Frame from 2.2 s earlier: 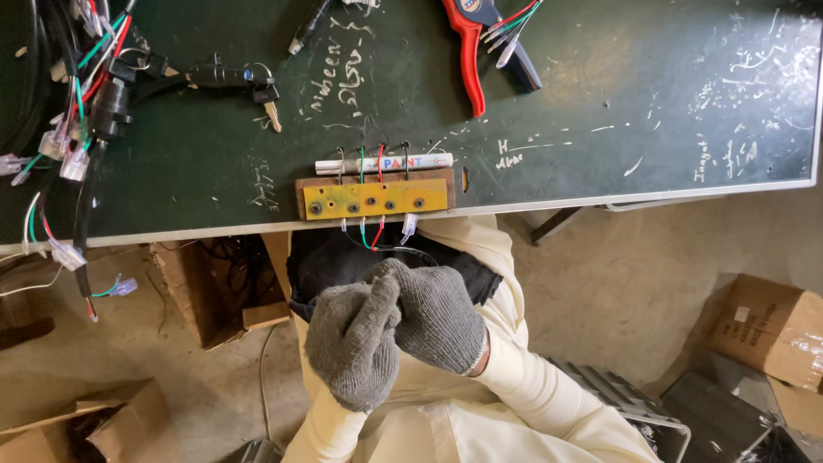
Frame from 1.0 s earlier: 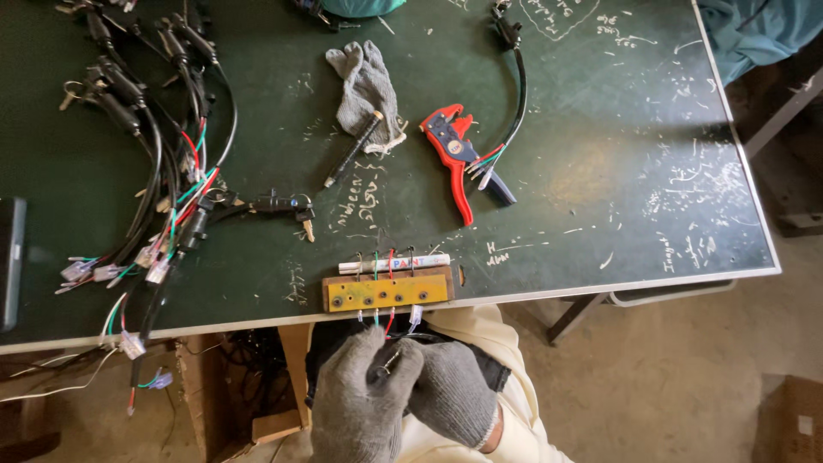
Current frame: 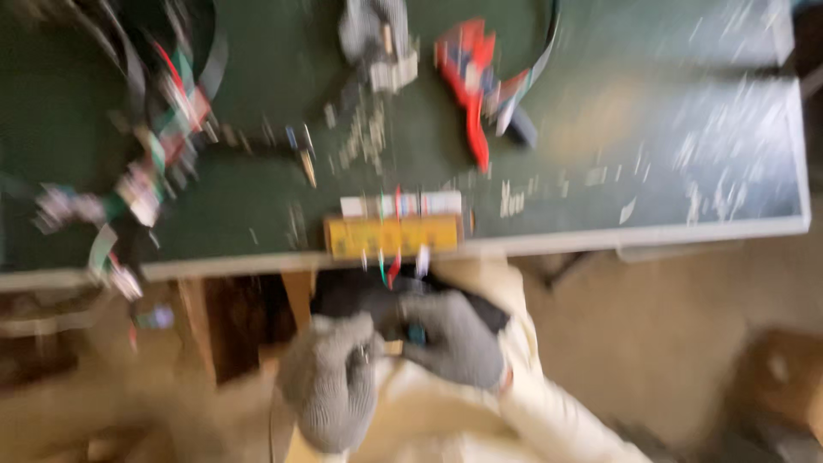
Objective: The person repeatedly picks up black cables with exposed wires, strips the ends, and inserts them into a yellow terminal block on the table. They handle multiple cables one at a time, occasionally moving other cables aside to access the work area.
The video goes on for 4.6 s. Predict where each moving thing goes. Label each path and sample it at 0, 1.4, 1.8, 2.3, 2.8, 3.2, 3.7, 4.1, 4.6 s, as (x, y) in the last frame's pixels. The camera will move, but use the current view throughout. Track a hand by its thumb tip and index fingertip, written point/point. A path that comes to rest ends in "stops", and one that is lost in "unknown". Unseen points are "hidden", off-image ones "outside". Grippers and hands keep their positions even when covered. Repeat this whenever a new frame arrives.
black key-switch cable with coloured wires: (409, 309) (484, 420) (675, 222) (613, 107) (606, 120) (610, 47) (624, 52) stops
black key-switch cable with coloured wires: (550, 32) (550, 32) (550, 32) (550, 32) (578, 79) (604, 25) (617, 48) stops
bunch of black key-switch cables: (148, 90) (148, 90) (148, 90) (148, 90) (148, 90) (148, 90) (148, 90) (189, 117) (228, 160)
left hand: (367, 352)/(359, 340) (477, 423)/(467, 403) (548, 326)/(536, 276) (494, 273)/(472, 239) (502, 277)/(476, 246) (503, 283)/(471, 247) (317, 185)/(213, 120) (259, 124)/(190, 97) (280, 226)/(242, 207)
right hand: (389, 352)/(388, 332) (502, 458)/(507, 408) (649, 390)/(680, 313) (559, 181)/(574, 145) (581, 156)/(593, 139) (561, 67)/(589, 17) (608, 80)/(657, 36) (598, 91)/(621, 63) (599, 97)/(618, 71)

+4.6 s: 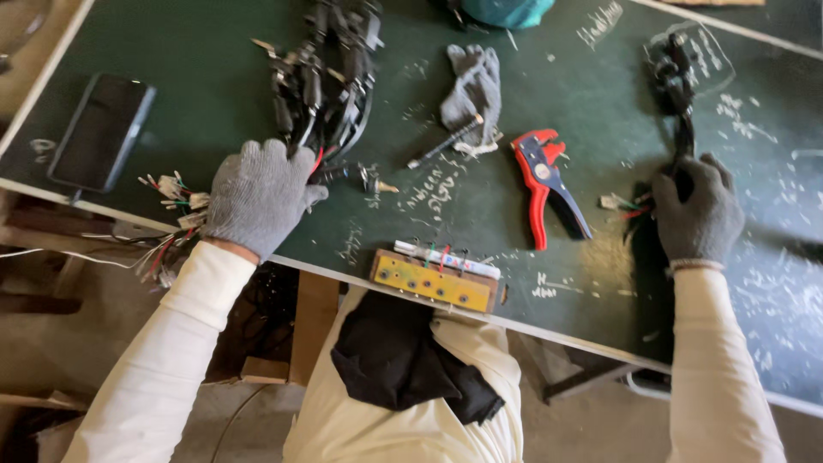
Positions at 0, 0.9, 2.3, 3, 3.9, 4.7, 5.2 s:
black key-switch cable with coloured wires: hidden hidden (288, 106) (494, 402) (466, 409) stops
left hand: (324, 193)/(298, 164) (321, 190)/(295, 166) (278, 19)/(281, 46) (436, 373)/(417, 360) (441, 392)/(443, 372) (442, 386)/(443, 381) (445, 388)/(444, 379)
right hand: (657, 164)/(680, 146) (649, 175)/(677, 162) (749, 138)/(818, 99) (607, 381)/(588, 360) (466, 388)/(470, 378) (452, 396)/(451, 374) (455, 394)/(457, 379)

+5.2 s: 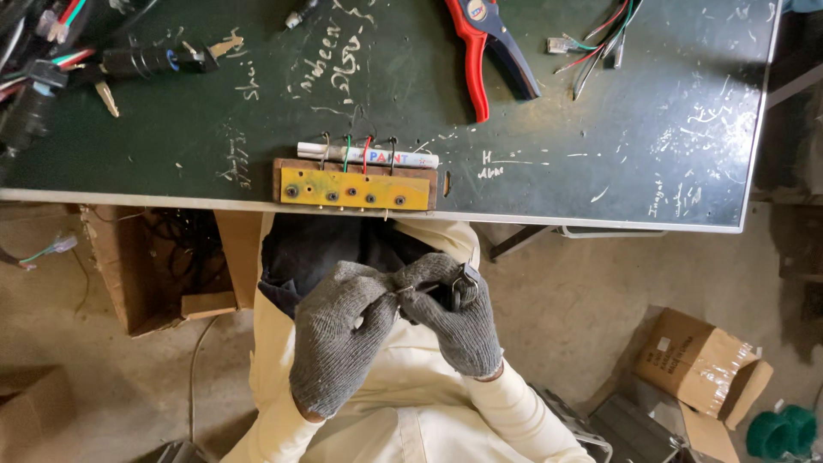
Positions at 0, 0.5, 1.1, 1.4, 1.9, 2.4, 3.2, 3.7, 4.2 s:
black key-switch cable with coloured wires: (422, 306) (411, 313) (409, 301) (405, 296) (398, 303) (383, 305) (390, 284) (391, 291) (383, 295)
left hand: (390, 297)/(388, 289) (377, 301)/(371, 299) (380, 294)/(367, 294) (381, 286)/(373, 286) (372, 288)/(366, 288) (340, 275)/(342, 261) (366, 273)/(358, 269) (369, 282)/(359, 282) (358, 281)/(348, 287)
right hand: (403, 297)/(403, 281) (399, 298)/(403, 291) (395, 289)/(398, 283) (400, 288)/(402, 279) (390, 292)/(393, 281) (398, 272)/(392, 272) (379, 263)/(375, 259) (384, 276)/(385, 274) (378, 280)/(377, 273)

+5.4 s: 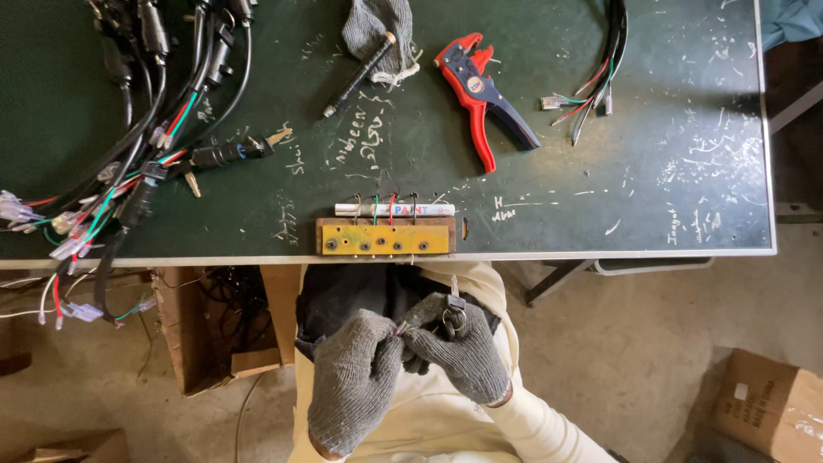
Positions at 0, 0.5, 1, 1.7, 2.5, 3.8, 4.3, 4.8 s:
black key-switch cable with coloured wires: (418, 347) (420, 356) (423, 356) (428, 336) (428, 336) (421, 300) (420, 298) (413, 298)
left hand: (399, 338)/(392, 335) (247, 262)/(229, 209) (346, 285)/(348, 292) (406, 320)/(400, 313) (382, 317)/(388, 307) (385, 277)/(383, 276) (401, 285)/(394, 279) (359, 277)/(354, 279)
right hand: (408, 330)/(407, 329) (432, 317)/(431, 312) (439, 318)/(438, 310) (417, 321)/(417, 320) (433, 302)/(417, 298) (410, 277)/(407, 276) stops

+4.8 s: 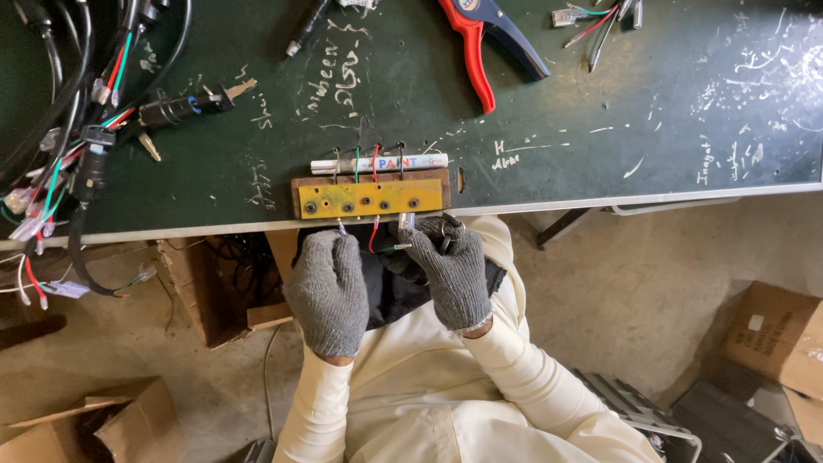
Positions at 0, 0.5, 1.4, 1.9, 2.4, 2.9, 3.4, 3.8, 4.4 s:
black key-switch cable with coloured wires: (409, 255) (409, 255) (406, 257) (406, 259) (413, 261) (416, 267) (413, 254) (410, 251) (430, 252)
left hand: (348, 236)/(343, 239) (341, 225)/(334, 229) (356, 238)/(350, 248) (364, 230)/(350, 247) (450, 319)/(408, 305) (419, 306)/(392, 331) (413, 298)/(394, 291) (385, 290)/(378, 277) (397, 314)/(385, 297)
right hand: (406, 232)/(401, 227) (405, 233)/(402, 225) (404, 227)/(398, 229) (412, 238)/(406, 233) (404, 295)/(395, 247) (394, 316)/(395, 307) (396, 307)/(397, 299) (384, 310)/(386, 296) (399, 294)/(394, 266)

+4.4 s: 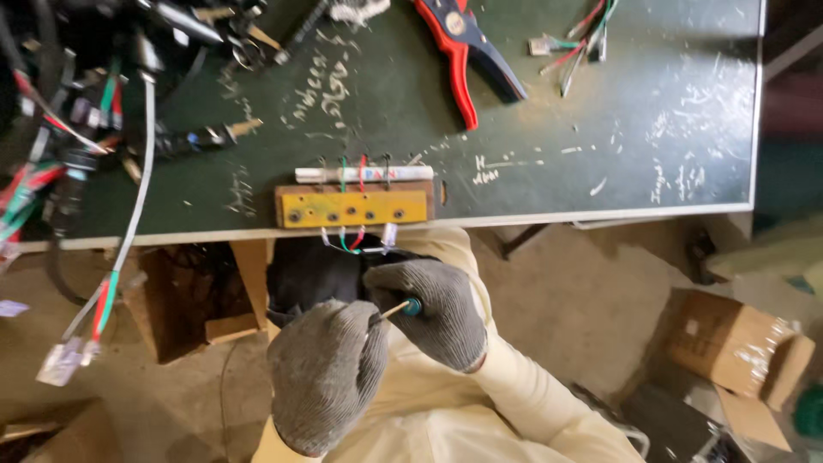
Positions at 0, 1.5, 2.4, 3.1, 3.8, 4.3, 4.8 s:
black key-switch cable with coloured wires: (414, 264) (795, 43) hidden outside outside stops
left hand: (381, 325)/(371, 308) (570, 208)/(571, 165) (546, 219)/(554, 193) (558, 228)/(555, 195) (323, 108)/(337, 91) outside outside
right hand: (382, 305)/(378, 277) (606, 241)/(687, 170) unknown

